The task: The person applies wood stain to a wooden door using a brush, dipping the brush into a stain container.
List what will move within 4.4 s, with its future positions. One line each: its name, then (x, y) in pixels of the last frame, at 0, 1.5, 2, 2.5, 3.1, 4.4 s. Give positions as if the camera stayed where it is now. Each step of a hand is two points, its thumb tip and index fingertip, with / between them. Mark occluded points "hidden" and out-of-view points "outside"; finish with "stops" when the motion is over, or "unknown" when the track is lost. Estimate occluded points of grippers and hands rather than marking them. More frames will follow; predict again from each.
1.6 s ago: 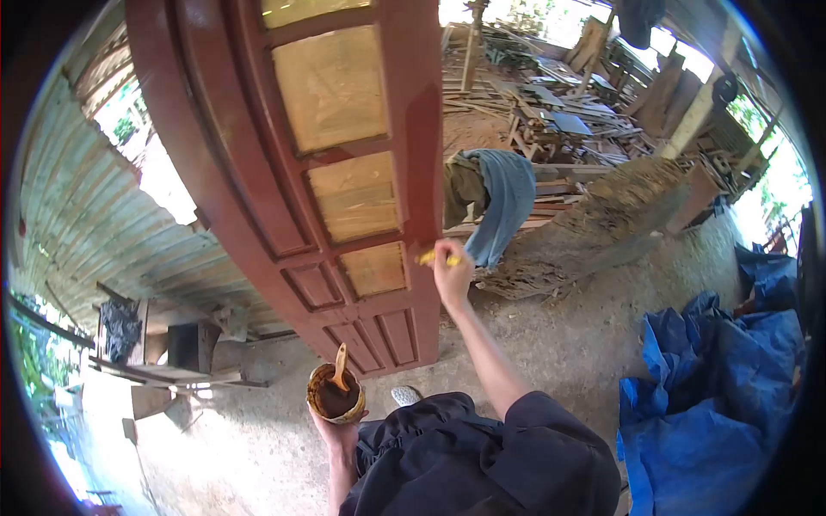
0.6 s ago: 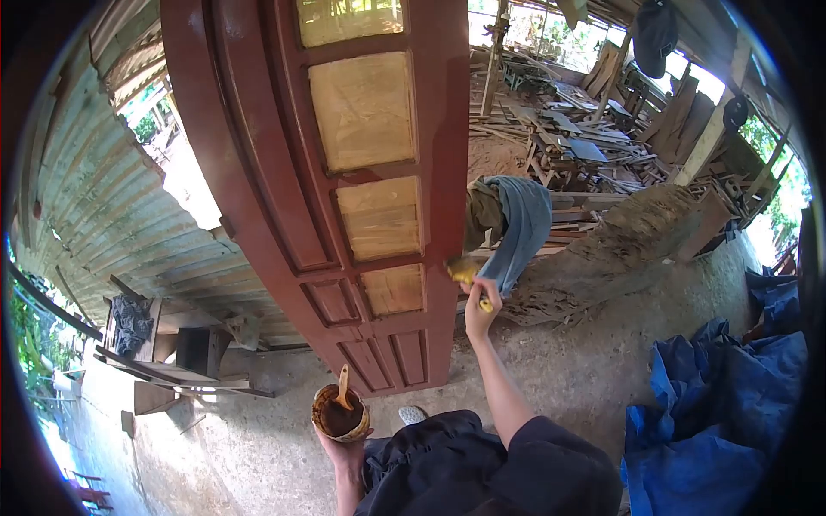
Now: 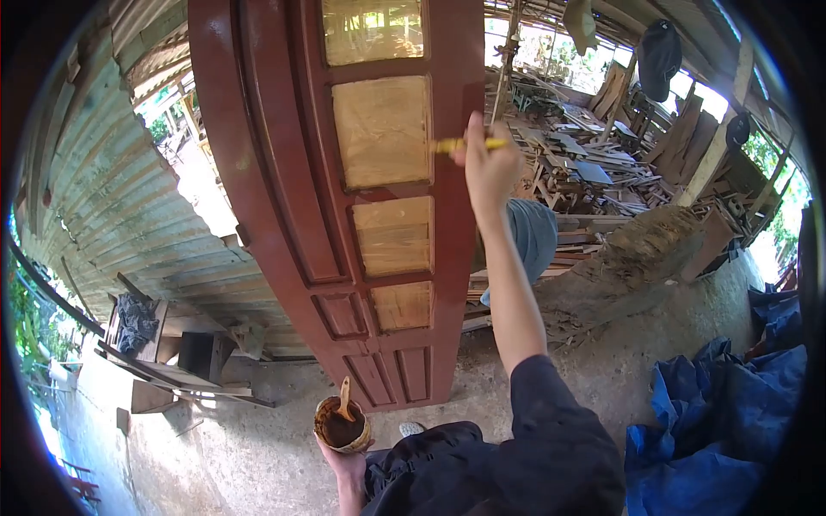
yellow-handled paintbrush: (462, 146) (474, 86) outside (484, 6) (470, 227) outside
round stain container with a wooden brush in it: (343, 426) (340, 422) (339, 421) (350, 408) (360, 406) (342, 410)
left hand: (317, 430)/(335, 412) (313, 432)/(332, 410) (311, 432)/(331, 409) (320, 416)/(343, 395) (328, 412)/(353, 390) (311, 423)/(331, 399)
right hand: (473, 119)/(470, 137) (477, 73)/(483, 88) outside (494, 12)/(490, 24) (477, 241)/(474, 250) outside

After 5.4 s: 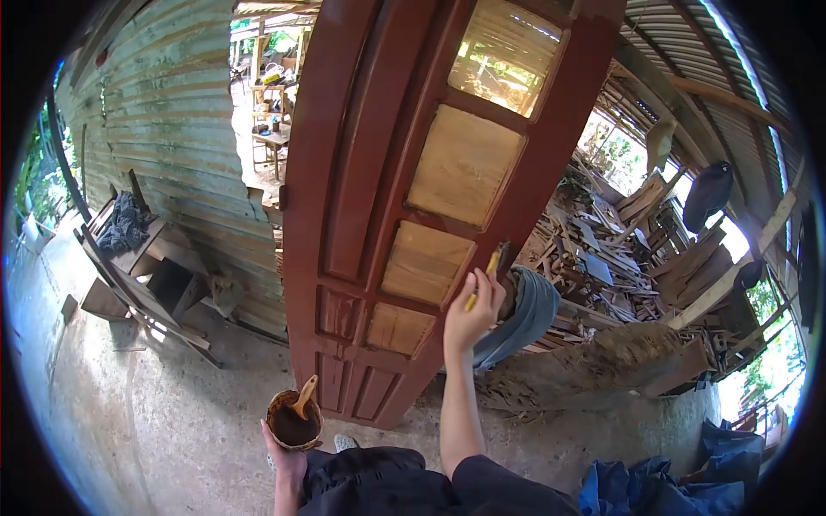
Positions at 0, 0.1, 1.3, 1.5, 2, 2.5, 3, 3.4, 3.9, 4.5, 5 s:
yellow-handled paintbrush: (490, 270) (475, 260) (575, 201) (545, 158) (459, 109) (599, 168) (532, 15) outside (626, 34) outside (562, 4)
round stain container with a wooden brush in it: (294, 421) (290, 424) (290, 425) (290, 423) (305, 419) (312, 410) (298, 393) (263, 344) (249, 333) (256, 334) (250, 337)
left hand: (261, 422)/(287, 408) (257, 427)/(282, 411) (254, 428)/(281, 410) (255, 427)/(282, 410) (268, 418)/(296, 403) (276, 406)/(306, 394) (263, 385)/(293, 370) (235, 332)/(265, 321) (221, 319)/(250, 312) (227, 320)/(253, 315) (224, 325)/(254, 320)
right hand: (475, 276)/(479, 273) (452, 264)/(457, 260) (572, 198)/(578, 196) (531, 147)/(537, 148) (450, 99)/(455, 100) (601, 164)/(603, 162) (524, 9)/(530, 7) outside (616, 15)/(621, 26) outside outside/(584, 1)

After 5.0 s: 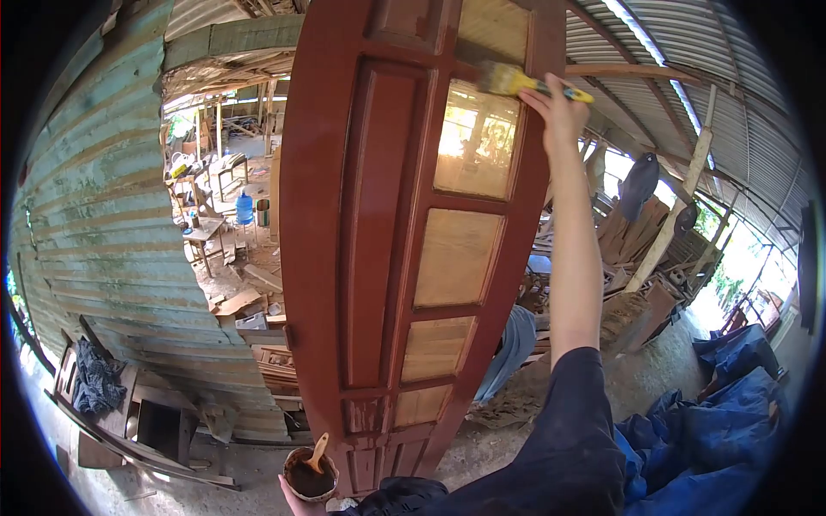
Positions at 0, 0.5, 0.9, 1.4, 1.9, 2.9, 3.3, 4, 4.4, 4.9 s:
yellow-handled paintbrush: (529, 84) (573, 69) (574, 45) (569, 173) (565, 75) (531, 196) (522, 417) (511, 354) (472, 403) (460, 460)
round stain container with a wooden brush in it: (310, 475) (331, 460) (380, 452) (416, 440) (418, 459) (297, 504) (299, 506) (359, 503) (402, 514) outside
left hand: (280, 475)/(303, 457) (305, 454)/(321, 441) (353, 443)/(360, 429) (407, 435)/(411, 421) (402, 458)/(404, 444) (271, 510)/(282, 486) (276, 510)/(286, 490) (345, 506)/(352, 489) (388, 515)/(393, 501) outside/(396, 505)
right hand: (548, 74)/(547, 77) (579, 58)/(574, 56) (570, 50)/(571, 44) (567, 194)/(566, 184) (561, 81)/(562, 72) (532, 214)/(529, 203) (517, 407)/(518, 408) (527, 367)/(522, 360) (481, 413)/(473, 415) (468, 461)/(460, 467)

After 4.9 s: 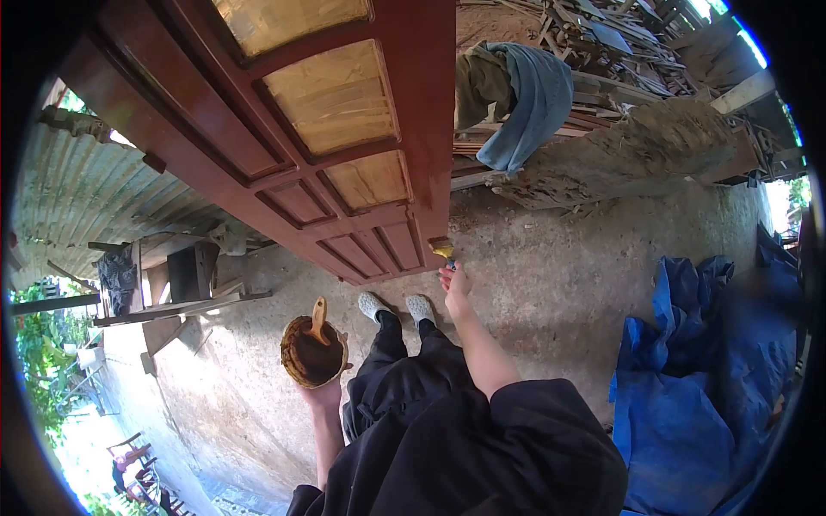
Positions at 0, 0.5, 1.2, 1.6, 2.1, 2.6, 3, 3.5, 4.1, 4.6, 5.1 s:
yellow-handled paintbrush: (447, 255) (449, 186) (443, 228) (432, 234) (429, 187) (441, 236) (447, 184) (446, 228) (368, 241) (333, 244) (453, 221)
round stain container with a wooden brush in it: (314, 352) (320, 362) (318, 374) (317, 379) (319, 392) (312, 398) (317, 385) (313, 386) (299, 395) (282, 393) (277, 379)
left hand: (319, 358)/(306, 331) (349, 364)/(315, 340) (338, 373)/(310, 354) (311, 380)/(316, 357) (323, 389)/(310, 371) (297, 402)/(305, 373) (312, 383)/(313, 362) (307, 391)/(305, 366) (286, 400)/(288, 376) (272, 396)/(273, 376) (252, 389)/(266, 367)
right hand: (456, 259)/(447, 265) (463, 200)/(450, 204) (448, 246)/(439, 247) (433, 233)/(424, 241) (429, 195)/(419, 199) (440, 236)/(436, 246) (454, 189)/(445, 203) (447, 233)/(444, 239) (360, 249)/(368, 250) (336, 252)/(344, 251) (446, 230)/(456, 230)

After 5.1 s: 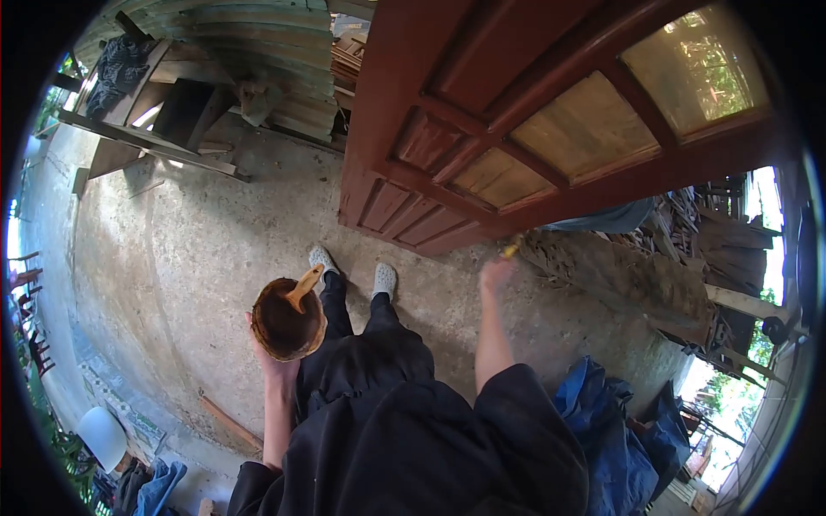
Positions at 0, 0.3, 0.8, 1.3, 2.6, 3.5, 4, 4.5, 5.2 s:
yellow-handled paintbrush: (510, 249) (414, 206) (343, 154) (447, 220) (470, 244) (470, 223) (533, 222) (511, 223) (434, 212)
round stain container with a wooden brush in it: (288, 320) (249, 302) (233, 296) (218, 291) (225, 276) (247, 293) (268, 306) (287, 320) (272, 321)
left hand: (248, 319)/(278, 297) (210, 300)/(239, 277) unknown
right hand: (501, 252)/(506, 257) (403, 214)/(412, 222) (339, 166)/(348, 172) (441, 227)/(445, 234) (467, 244)/(470, 247) (469, 228)/(470, 235) (525, 229)/(526, 236) (506, 230)/(508, 236) (434, 216)/(436, 219)

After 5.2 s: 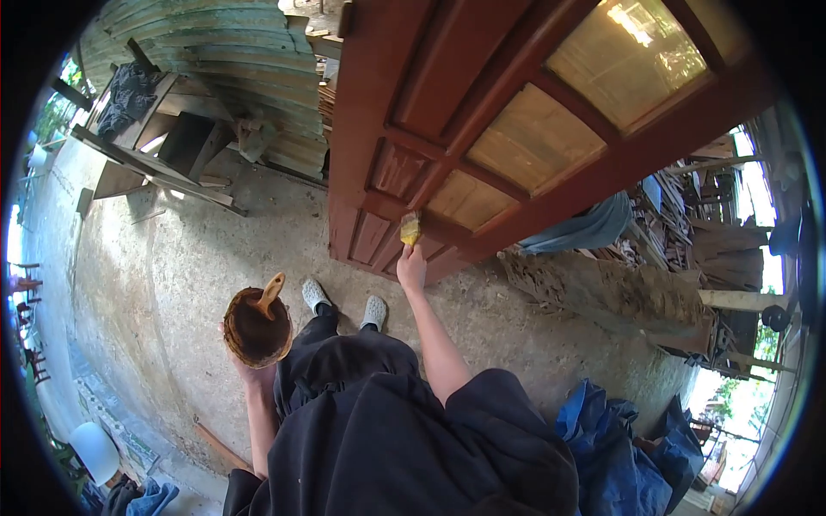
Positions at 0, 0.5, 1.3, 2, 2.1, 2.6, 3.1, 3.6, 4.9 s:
yellow-handled paintbrush: (409, 236) (424, 209) (400, 209) (381, 175) (377, 194) (385, 179) (453, 182) (576, 190) (394, 270)
round stain container with a wooden brush in it: (258, 328) (257, 320) (243, 322) (227, 313) (222, 312) (218, 307) (237, 315) (282, 320) (288, 313)
left hand: (239, 323)/(246, 301) (235, 317)/(250, 296) (220, 321)/(233, 295) (206, 312)/(219, 286) (204, 311)/(217, 284) (203, 305)/(216, 281) (218, 318)/(236, 290) (261, 323)/(279, 294) (248, 311)/(277, 292)
right hand: (409, 239)/(412, 243) (421, 220)/(424, 224) (403, 206)/(392, 216) (384, 175)/(371, 189) (377, 195)/(365, 206) (384, 180)/(371, 193) (458, 193)/(448, 207) (577, 199)/(557, 189) (407, 296)/(410, 289)

